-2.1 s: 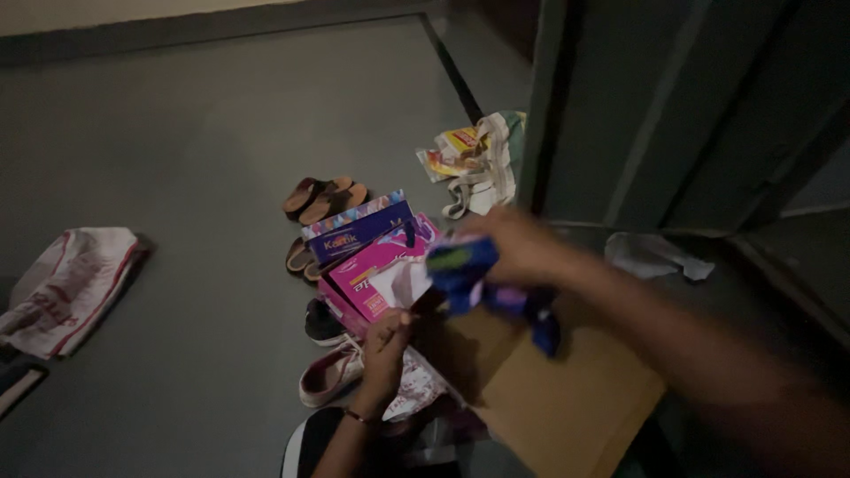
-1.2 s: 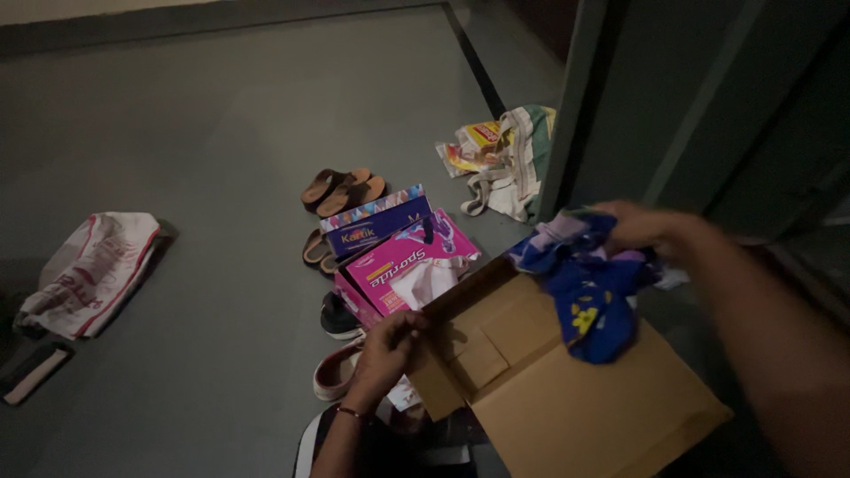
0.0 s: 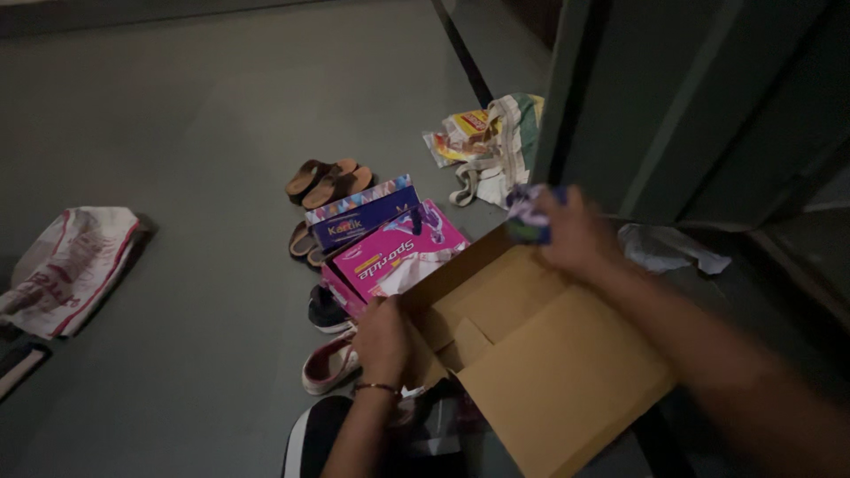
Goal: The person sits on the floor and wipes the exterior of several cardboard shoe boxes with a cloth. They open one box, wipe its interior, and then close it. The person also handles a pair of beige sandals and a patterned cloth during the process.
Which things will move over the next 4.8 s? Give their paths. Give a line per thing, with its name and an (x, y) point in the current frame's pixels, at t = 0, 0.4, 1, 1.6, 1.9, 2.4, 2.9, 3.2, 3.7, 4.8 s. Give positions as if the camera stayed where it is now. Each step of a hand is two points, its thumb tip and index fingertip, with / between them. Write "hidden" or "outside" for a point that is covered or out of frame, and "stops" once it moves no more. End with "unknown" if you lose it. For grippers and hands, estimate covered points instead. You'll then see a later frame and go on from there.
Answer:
pink cardboard shoe box with brown interior: (525, 332) (534, 334) (535, 337) (526, 338) (537, 337) (543, 311) (538, 336) (549, 351) (532, 358) (537, 358)
blue floral patterned cloth: (531, 215) (630, 238) (635, 118) (490, 266) (544, 237) (444, 285) (408, 314) (458, 317) (526, 297) (460, 342)
left hand: (397, 313)/(397, 307) (402, 314)/(399, 303) (404, 309)/(403, 300) (402, 306)/(401, 299) (410, 298)/(396, 281) (384, 295)/(397, 290) (367, 293)/(407, 290) (408, 290)/(423, 289) (410, 296)/(415, 308) (425, 305)/(400, 287)
right hand: (535, 257)/(541, 206) (604, 232)/(623, 214) (640, 92)/(701, 41) (520, 260)/(503, 258) (570, 256)/(550, 211) (432, 311)/(440, 279) (434, 353)/(414, 324) (488, 331)/(466, 303) (521, 284)/(546, 270) (497, 344)/(486, 328)

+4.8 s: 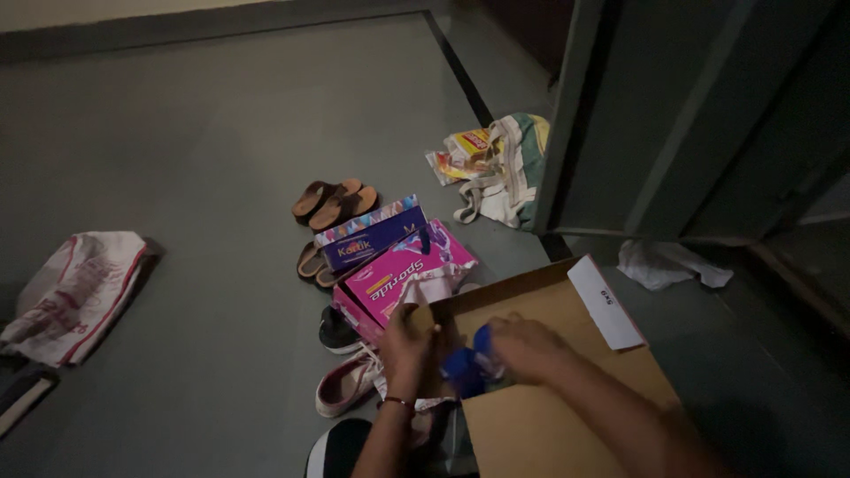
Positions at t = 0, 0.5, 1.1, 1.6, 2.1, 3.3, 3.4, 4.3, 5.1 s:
pink cardboard shoe box with brown interior: (551, 378) (547, 377) (557, 371) (558, 375) (547, 379) (549, 372) (552, 370) (555, 353) (560, 355)
blue floral patterned cloth: (474, 364) (533, 321) (468, 359) (532, 338) (503, 337) (509, 315) (499, 318) (542, 291) (478, 337)
left hand: (437, 327)/(412, 308) (442, 325)/(417, 303) (438, 324)/(418, 304) (440, 323)/(421, 304) (442, 323)/(421, 304) (431, 322)/(419, 304) (435, 313)/(424, 302) (443, 311)/(420, 289) (444, 315)/(421, 295)
right hand: (511, 365)/(499, 349) (546, 359)/(557, 315) (462, 363)/(460, 334) (499, 349)/(502, 348) (493, 326)/(497, 306) (492, 343)/(487, 335) (488, 357)/(483, 350) (563, 300)/(562, 294) (474, 347)/(458, 326)

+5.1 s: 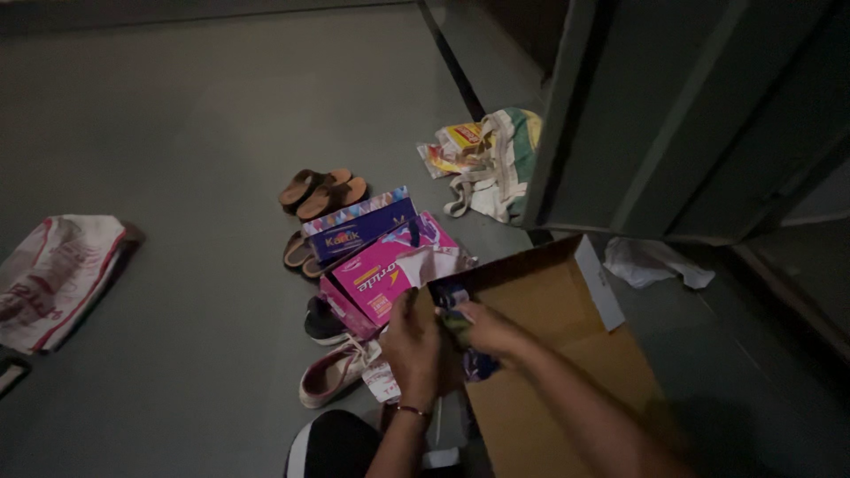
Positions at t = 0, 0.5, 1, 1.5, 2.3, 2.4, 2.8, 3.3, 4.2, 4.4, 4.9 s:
pink cardboard shoe box with brown interior: (547, 352) (542, 358) (542, 358) (537, 346) (525, 340) (525, 337) (527, 334) (534, 331) (527, 346) (522, 348) (525, 337)
blue floral patterned cloth: (465, 332) (503, 317) (525, 297) (447, 317) (495, 289) (479, 284) (435, 310) (517, 247) (525, 297) (518, 308) (453, 328)
left hand: (430, 310)/(408, 290) (426, 308)/(403, 288) (426, 312)/(402, 297) (420, 318)/(394, 305) (414, 322)/(389, 308) (413, 323)/(388, 310) (414, 322)/(386, 305) (414, 318)/(387, 303) (435, 305)/(414, 282) (434, 304)/(412, 280) (419, 305)/(395, 285)
right hand: (460, 343)/(445, 321) (521, 311)/(520, 316) (505, 306)/(531, 295) (447, 334)/(442, 328) (508, 286)/(508, 271) (490, 288)/(490, 271) (443, 318)/(440, 299) (528, 254)/(530, 238) (537, 293)/(534, 280) (529, 311)/(527, 300) (435, 322)/(440, 315)

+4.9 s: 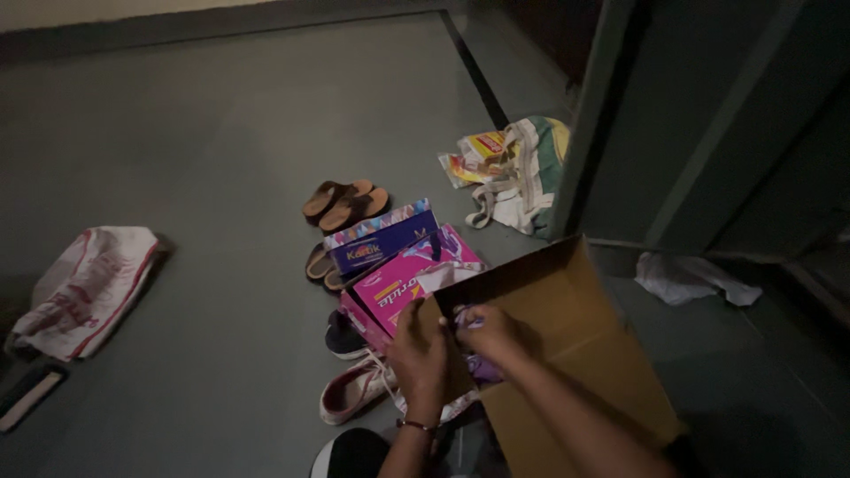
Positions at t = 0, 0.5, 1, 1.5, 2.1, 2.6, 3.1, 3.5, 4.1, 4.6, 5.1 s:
pink cardboard shoe box with brown interior: (551, 356) (539, 346) (548, 345) (518, 328) (518, 332) (521, 313) (519, 327) (516, 325) (515, 328) (512, 321) (514, 330)
blue floral patterned cloth: (475, 343) (433, 326) (476, 350) (574, 349) (584, 306) (549, 359) (618, 340) (585, 340) (582, 309) (541, 342) (563, 319)
left hand: (441, 320)/(417, 299) (384, 320)/(403, 296) (417, 320)/(400, 305) (508, 418)/(496, 379) (481, 371)/(476, 374) (484, 367)/(484, 367) (487, 374)/(485, 371) (491, 378)/(485, 373) (492, 381)/(484, 374) (483, 372)/(481, 365) (487, 377)/(482, 375)
right hand: (457, 336)/(462, 328) (431, 351)/(436, 337) (488, 346)/(489, 316) (590, 375)/(583, 354) (595, 318)/(582, 313) (557, 398)/(544, 388) (630, 357)/(617, 335) (574, 373)/(565, 364) (589, 313)/(585, 297) (536, 370)/(525, 349) (577, 333)/(565, 314)

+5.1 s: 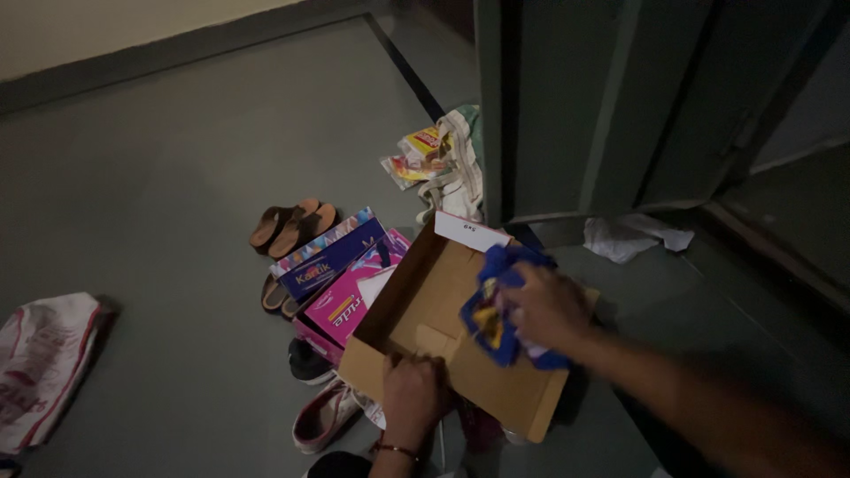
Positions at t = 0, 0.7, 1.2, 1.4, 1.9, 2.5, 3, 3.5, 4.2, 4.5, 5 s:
pink cardboard shoe box with brown interior: (461, 325) (465, 315) (463, 320) (463, 321) (463, 321) (468, 320) (469, 312) (471, 312) (480, 315) (480, 315) (445, 261)
blue floral patterned cloth: (502, 305) (507, 369) (563, 298) (545, 313) (482, 326) (481, 227) (491, 253) (447, 299) (422, 327) (424, 319) (475, 166)
left hand: (442, 377)/(438, 376) (445, 378)/(439, 376) (446, 368)/(440, 375) (440, 370)/(441, 372) (439, 369)/(438, 370) (437, 372)/(438, 369) (439, 375)/(440, 367) (435, 367)/(439, 362) (443, 366)/(440, 368) (441, 370)/(436, 364) (416, 315)/(416, 307)
right hand: (517, 316)/(504, 300) (534, 428)/(517, 425) (573, 319)/(562, 305) (543, 334)/(530, 312) (491, 347)/(477, 340) (467, 241)/(460, 233) (451, 270)/(440, 263) (412, 339)/(394, 332) (415, 345)/(409, 333) (444, 323)/(433, 319) (494, 139)/(494, 107)

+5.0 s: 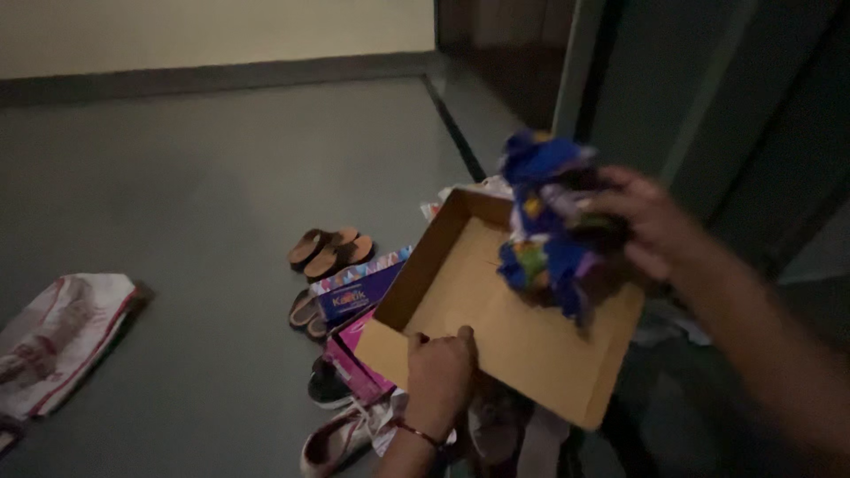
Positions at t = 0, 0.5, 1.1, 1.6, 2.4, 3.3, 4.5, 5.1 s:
pink cardboard shoe box with brown interior: (498, 305) (484, 266) (489, 277) (501, 334) (484, 346) (489, 369) (489, 359) (486, 345)
blue floral patterned cloth: (555, 223) (674, 174) (480, 343) (493, 328) (529, 274) (510, 270) (554, 310) (502, 353)
left hand: (462, 351)/(463, 344) (455, 315)/(456, 312) (459, 366)/(461, 349) (468, 352)/(459, 332) (452, 367)/(451, 347) (445, 363)/(442, 348) (384, 351)/(406, 333) (373, 349)/(394, 340)
right hand: (581, 203)/(580, 176) (753, 114)/(750, 126) (497, 365)/(475, 325) (490, 356)/(487, 304) (514, 236)/(525, 220) (493, 256)/(510, 247) (519, 284)/(553, 263) (462, 413)/(453, 365)

